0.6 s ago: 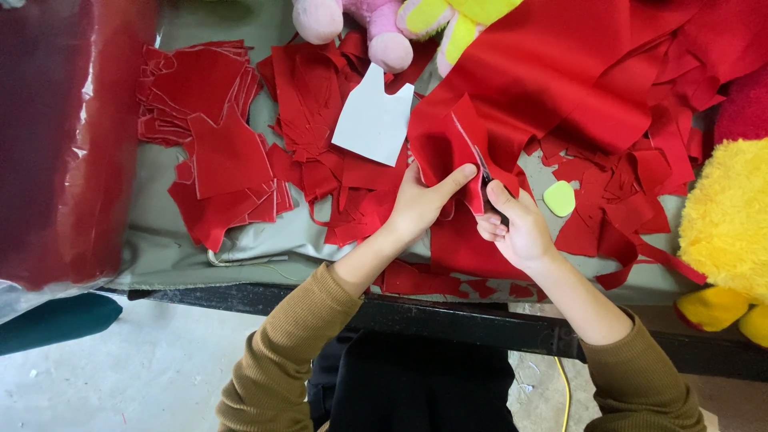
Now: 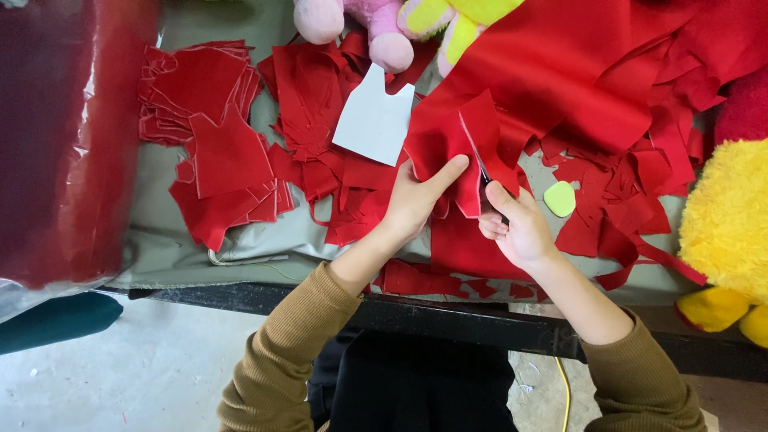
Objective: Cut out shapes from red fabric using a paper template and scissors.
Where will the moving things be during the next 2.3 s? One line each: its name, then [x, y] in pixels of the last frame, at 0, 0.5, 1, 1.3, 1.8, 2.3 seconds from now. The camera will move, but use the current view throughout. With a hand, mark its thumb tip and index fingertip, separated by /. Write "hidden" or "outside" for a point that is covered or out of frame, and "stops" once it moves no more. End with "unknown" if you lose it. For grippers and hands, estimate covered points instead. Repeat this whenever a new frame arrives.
left hand: [476, 155]/[457, 154] [477, 162]/[462, 157] [477, 162]/[462, 155] [482, 171]/[467, 165] [486, 165]/[470, 160] [460, 158]/[436, 92]

